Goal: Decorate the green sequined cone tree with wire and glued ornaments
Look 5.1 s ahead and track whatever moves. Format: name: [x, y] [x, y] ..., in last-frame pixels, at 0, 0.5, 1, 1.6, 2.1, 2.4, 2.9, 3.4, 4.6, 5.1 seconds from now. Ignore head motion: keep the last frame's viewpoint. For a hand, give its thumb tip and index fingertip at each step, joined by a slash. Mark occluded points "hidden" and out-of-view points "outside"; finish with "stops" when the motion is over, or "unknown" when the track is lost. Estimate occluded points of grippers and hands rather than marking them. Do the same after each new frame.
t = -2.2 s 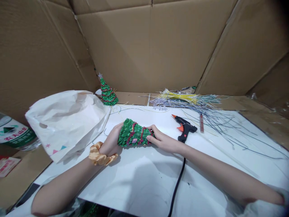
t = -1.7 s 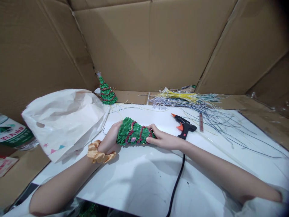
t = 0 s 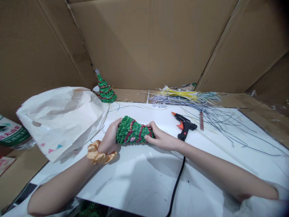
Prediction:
green sequined cone tree: [132, 131] [132, 131] [132, 129] [146, 118] [143, 122] [142, 117] stops
red patterned tweezers: [202, 121] [202, 121] [202, 121] [202, 121] [202, 121] [202, 121] [204, 127] [207, 93] [172, 104] [166, 123]
short yellow wire tie: hidden hidden hidden [127, 135] [131, 131] [133, 129] [133, 130] [132, 131] [131, 130] [128, 128]
left hand: [126, 119]/[128, 122] [125, 118]/[127, 121] [117, 118]/[120, 121] [133, 131]/[131, 132] [140, 131]/[134, 111] [141, 131]/[137, 111] [142, 134]/[139, 114] [142, 135]/[139, 113] [143, 134]/[144, 111] [138, 134]/[140, 113]
right hand: [146, 137]/[147, 132] [147, 142]/[144, 129] [145, 139]/[146, 121] [156, 106]/[150, 108] [139, 111]/[135, 112] [196, 95]/[197, 92] [199, 120]/[202, 114] [195, 92]/[197, 90] [169, 105]/[156, 108] [154, 124]/[149, 119]

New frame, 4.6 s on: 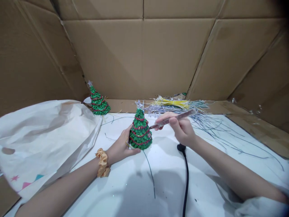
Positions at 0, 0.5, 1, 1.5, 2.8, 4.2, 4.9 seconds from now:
red patterned tweezers: [174, 119] [168, 136] [167, 147] [166, 150] [170, 137] [163, 125] [169, 126]
left hand: [143, 149]/[142, 123] [137, 149]/[138, 126] stops
right hand: [171, 120]/[157, 123] [156, 139]/[150, 134] [153, 144]/[147, 137] [151, 147]/[146, 141] [155, 135]/[149, 133] [158, 122]/[152, 127] [162, 124]/[155, 128]

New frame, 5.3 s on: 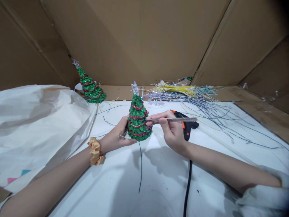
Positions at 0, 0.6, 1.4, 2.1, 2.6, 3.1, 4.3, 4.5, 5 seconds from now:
red patterned tweezers: [173, 120] [168, 115] [172, 123] [171, 119] [176, 121] [172, 125] [173, 149] [198, 138] [152, 126]
short yellow wire tie: [123, 137] [124, 137] [123, 137] [123, 137] [124, 137] [124, 137] [137, 142] [147, 154] [147, 154]
left hand: [138, 141]/[138, 116] [137, 140]/[137, 116] [137, 141]/[137, 116] [137, 140]/[137, 116] [138, 141]/[137, 116] [137, 141]/[138, 117] [131, 142]/[135, 141] [124, 133]/[127, 135] [133, 134]/[134, 137]
right hand: [161, 119]/[154, 119] [161, 112]/[153, 117] [161, 122]/[153, 122] [158, 120]/[150, 121] [163, 120]/[155, 121] [158, 124]/[151, 122] [155, 149]/[143, 147] [172, 129]/[159, 133] [147, 125]/[147, 124]

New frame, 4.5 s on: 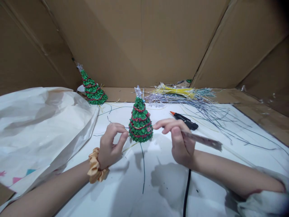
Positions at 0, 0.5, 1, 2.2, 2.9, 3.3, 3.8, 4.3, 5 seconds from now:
red patterned tweezers: [196, 138] [152, 127] [154, 129] [159, 115] [160, 117] [160, 118] [161, 119] [159, 139] [154, 156]
left hand: [126, 134]/[129, 136] [134, 135]/[135, 138] [136, 138]/[138, 140] [138, 142]/[140, 143] [139, 142]/[139, 145] [139, 143]/[139, 146] [138, 142]/[138, 145] [132, 140]/[135, 139] [133, 143]/[136, 144]
right hand: [172, 130]/[160, 134] [148, 126]/[148, 126] [147, 128]/[147, 127] [150, 121]/[151, 122] [153, 123]/[153, 124] [153, 122]/[153, 124] [153, 123]/[154, 126] [148, 133]/[149, 135] [142, 143]/[142, 144]

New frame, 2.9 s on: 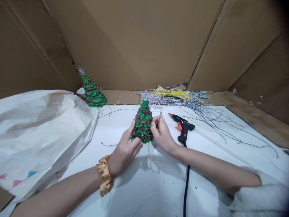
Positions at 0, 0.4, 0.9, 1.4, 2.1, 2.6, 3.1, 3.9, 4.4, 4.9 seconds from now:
green sequined cone tree: [144, 122] [144, 122] [144, 122] [141, 122] [141, 122] [141, 125] [139, 130] [140, 128] [141, 128] [145, 127]
red patterned tweezers: [160, 118] [160, 119] [160, 120] [160, 138] [156, 154] [145, 93] [141, 99] [143, 95] [153, 89] [154, 85]
left hand: [139, 143]/[140, 146] [140, 144]/[139, 146] [139, 143]/[139, 146] [133, 140]/[136, 139] [135, 143]/[137, 144] [124, 135]/[126, 143] [122, 138]/[127, 140] [135, 145]/[138, 145] [132, 144]/[136, 144] [130, 136]/[133, 139]
right hand: [153, 124]/[153, 125] [153, 123]/[153, 125] [153, 124]/[154, 127] [149, 133]/[150, 135] [143, 143]/[144, 143] [134, 97]/[140, 101] [132, 99]/[142, 102] [129, 100]/[136, 104] [130, 98]/[138, 102] [132, 96]/[143, 100]

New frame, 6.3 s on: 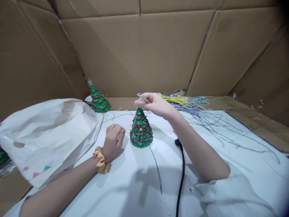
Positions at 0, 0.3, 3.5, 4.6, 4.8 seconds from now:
red patterned tweezers: [144, 98] [153, 93] hidden [202, 72] [221, 60]
short yellow wire tie: hidden hidden hidden [192, 83] [205, 81]
left hand: [123, 130]/[124, 135] [120, 127]/[121, 130] [120, 127]/[120, 125] [115, 126]/[118, 125] [115, 125]/[118, 125]
right hand: [132, 104]/[144, 105] [142, 96]/[150, 103] [174, 108]/[175, 107] [194, 76]/[196, 76] [207, 65]/[209, 61]

